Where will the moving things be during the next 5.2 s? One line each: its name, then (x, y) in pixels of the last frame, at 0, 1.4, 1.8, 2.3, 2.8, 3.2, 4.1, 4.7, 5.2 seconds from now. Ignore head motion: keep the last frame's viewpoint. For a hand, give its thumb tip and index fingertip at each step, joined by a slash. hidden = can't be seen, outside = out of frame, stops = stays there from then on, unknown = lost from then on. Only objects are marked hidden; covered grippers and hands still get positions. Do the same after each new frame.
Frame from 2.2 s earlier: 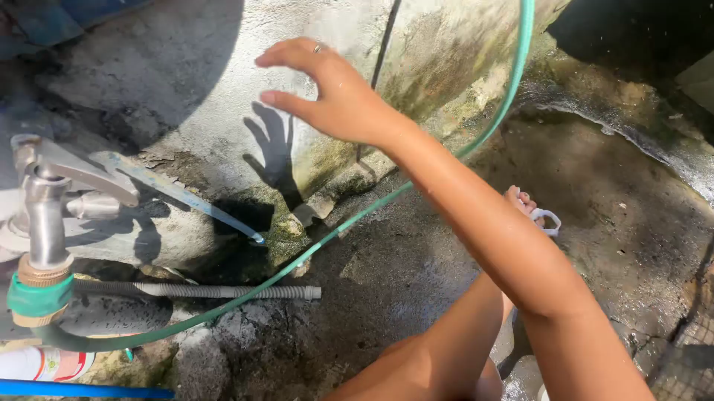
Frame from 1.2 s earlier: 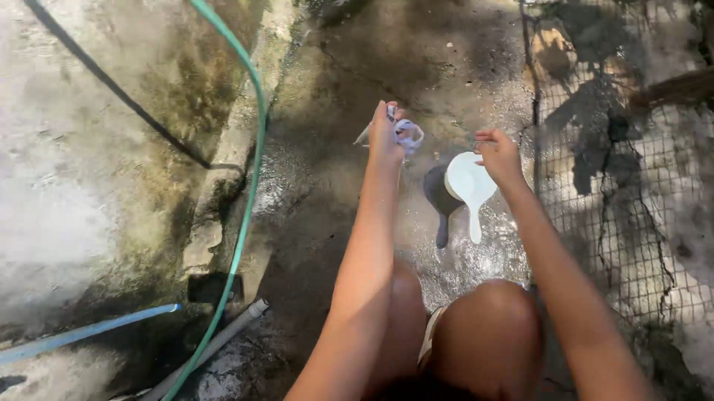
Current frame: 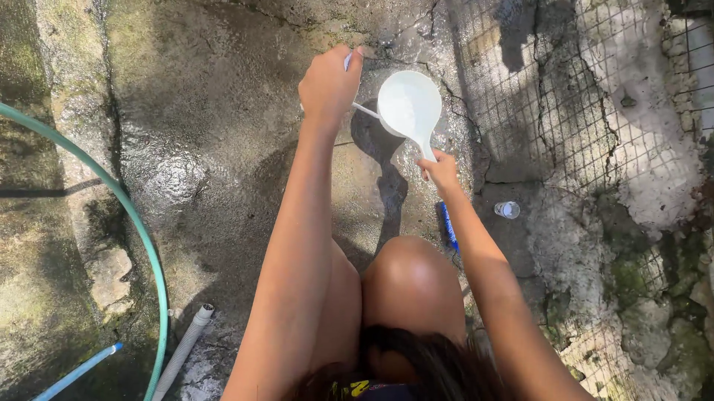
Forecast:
white plastic water dipper: (411, 109) (424, 100) (425, 97) (455, 105) (505, 110) (463, 117) (470, 132) (473, 128) (475, 129)
bunch of white shoelaces: (350, 69) (391, 89) (400, 92) (433, 104) (485, 102) (488, 115) (480, 125) (484, 118) (486, 120)
small clear plastic cup: (508, 209) (508, 209) (508, 209) (508, 209) (508, 209) (508, 204) (534, 104) (572, 71) (583, 83)
left hand: (359, 50)/(348, 68) (364, 61)/(373, 40) (368, 45)/(372, 50) (433, 100)/(400, 121) (464, 135)/(458, 141) (454, 158)/(432, 163) (452, 165)/(432, 171) (456, 166)/(438, 169) (457, 165)/(445, 166)
right hand: (415, 161)/(418, 159) (456, 189)/(454, 161) (447, 190)/(447, 163) (432, 189)/(439, 170) (488, 203)/(504, 202) (492, 205)/(522, 201) (527, 133)/(528, 90) (554, 80)/(548, 60) (548, 103)/(576, 76)

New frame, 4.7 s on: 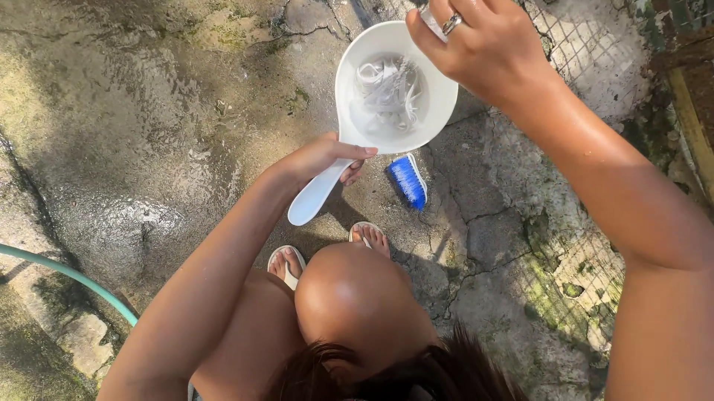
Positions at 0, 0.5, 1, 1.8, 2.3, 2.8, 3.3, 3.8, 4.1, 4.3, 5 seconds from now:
white plastic water dipper: (390, 100) (393, 100) (375, 93) (345, 67) (265, 112) (274, 129) (285, 118) (280, 116) (280, 107) (284, 114) (308, 109)
bunch of white shoelaces: (386, 92) (389, 94) (378, 80) (335, 56) (255, 92) (274, 116) (290, 118) (299, 106) (317, 92) (311, 103) (314, 99)
small clear plastic cup: (435, 22) (467, 24) (479, 143) (467, 209) stops
left hand: (374, 156)/(358, 165) (375, 154)/(365, 159) (350, 161)/(345, 160) (345, 156)/(346, 145) (336, 210)/(336, 200) (346, 214)/(340, 209) (351, 211)/(352, 201) (348, 206)/(349, 202) (351, 204)/(350, 187) (353, 205)/(354, 191) (361, 203)/(363, 192)
right hand: (436, 29)/(417, 9) (452, 50)/(469, 10) (469, 147)/(489, 137) (369, 89)/(347, 40) (290, 101)/(258, 69) (316, 150)/(257, 87) (294, 101)/(263, 94) (318, 109)/(274, 86) (314, 86)/(286, 70) (305, 102)/(283, 80) (297, 97)/(302, 76)

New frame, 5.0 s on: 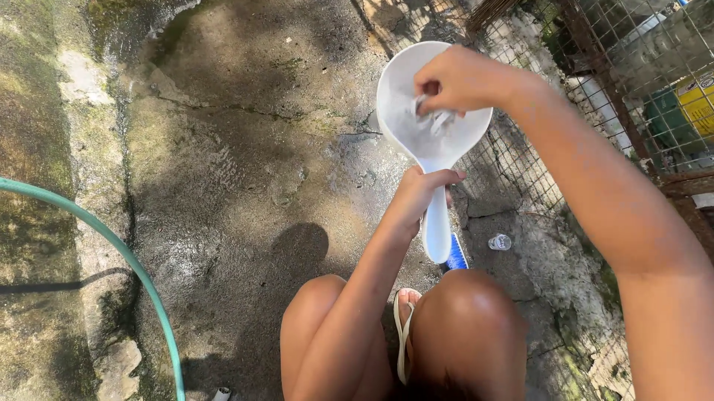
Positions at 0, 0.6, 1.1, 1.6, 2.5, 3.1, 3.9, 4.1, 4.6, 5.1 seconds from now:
bunch of white shoelaces: (432, 117) (423, 130) (418, 116) (418, 127) (423, 139) (431, 128) (465, 68) (433, 123) (426, 135) (426, 134)
right hand: (424, 113)/(426, 105) (437, 131)/(430, 119) (434, 125)/(414, 99) (438, 141)/(414, 121) (438, 133)/(421, 109) (446, 146)/(411, 117) (486, 40)/(481, 33) (464, 102)/(451, 80) (438, 161)/(407, 131) (431, 157)/(413, 145)

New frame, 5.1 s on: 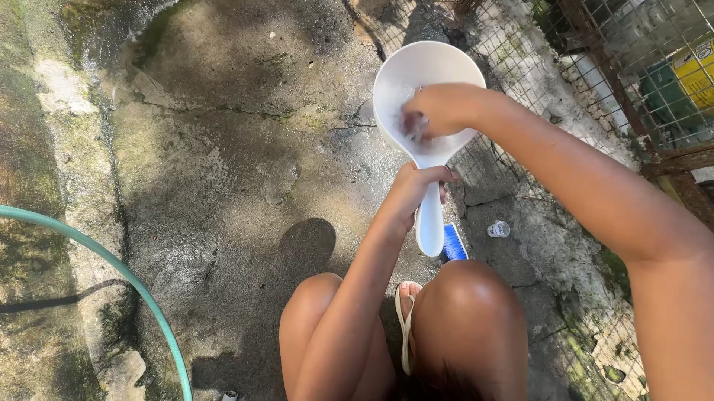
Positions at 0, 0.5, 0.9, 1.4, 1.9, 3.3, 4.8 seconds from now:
white plastic water dipper: (430, 114) (427, 116) (430, 111) (413, 104) (416, 105) (421, 105) (432, 114)
bunch of white shoelaces: (416, 125) (421, 132) (429, 104) (428, 58) (421, 59) (439, 57) (415, 114)
left hand: (453, 178)/(449, 176) (452, 177)/(450, 174) (448, 173)/(449, 172) (439, 164)/(440, 163) (439, 168)/(438, 165) (441, 169)/(441, 163) (449, 179)/(449, 178)
right hand: (422, 147)/(403, 136) (430, 148)/(395, 129) (432, 105)/(424, 89) (444, 34)/(451, 31) (449, 53)/(442, 34) (459, 27)/(447, 32) (441, 136)/(418, 124)

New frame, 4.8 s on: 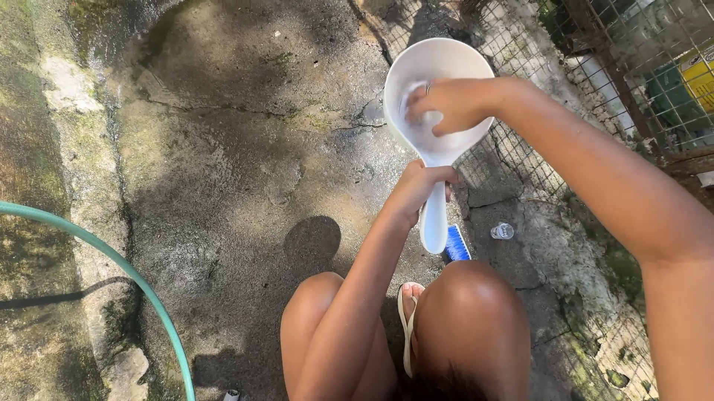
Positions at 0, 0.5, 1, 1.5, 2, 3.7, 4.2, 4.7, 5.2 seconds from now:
white plastic water dipper: (438, 111) (435, 112) (439, 112) (442, 111) (435, 110) (424, 105) (430, 105) stops
bunch of white shoelaces: (422, 111) (405, 110) (420, 97) (433, 123) (420, 119) (444, 66) (410, 98) (441, 60) (437, 76)
right hand: (448, 133)/(425, 121) (452, 130)/(430, 125) (440, 123)/(425, 117) (443, 119)/(419, 120) (437, 132)/(402, 109) (476, 44)/(465, 45) (412, 102)/(412, 85) (467, 38)/(459, 27) (463, 21)/(445, 38)

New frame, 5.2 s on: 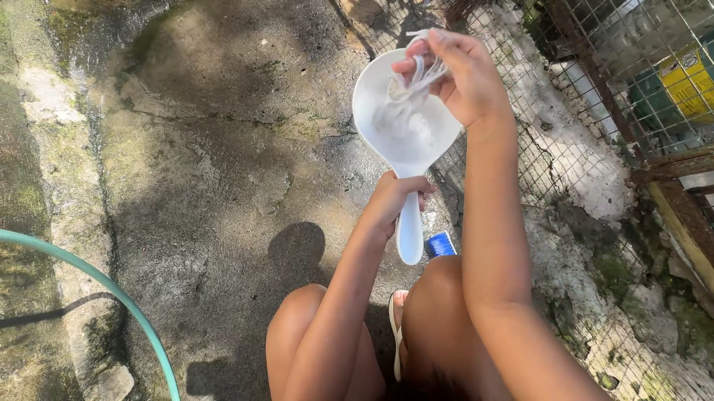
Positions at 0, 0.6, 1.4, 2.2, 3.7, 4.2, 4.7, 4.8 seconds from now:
bunch of white shoelaces: (413, 89) (408, 111) (431, 69) (399, 124) (405, 114) (414, 102) (421, 90) (409, 108)
right hand: (435, 36)/(419, 53) (421, 112)/(414, 84) (444, 68)/(429, 46) (418, 108)/(406, 82) (407, 138)/(390, 96) (426, 99)/(414, 85) (420, 82)/(418, 70) (423, 103)/(413, 90)

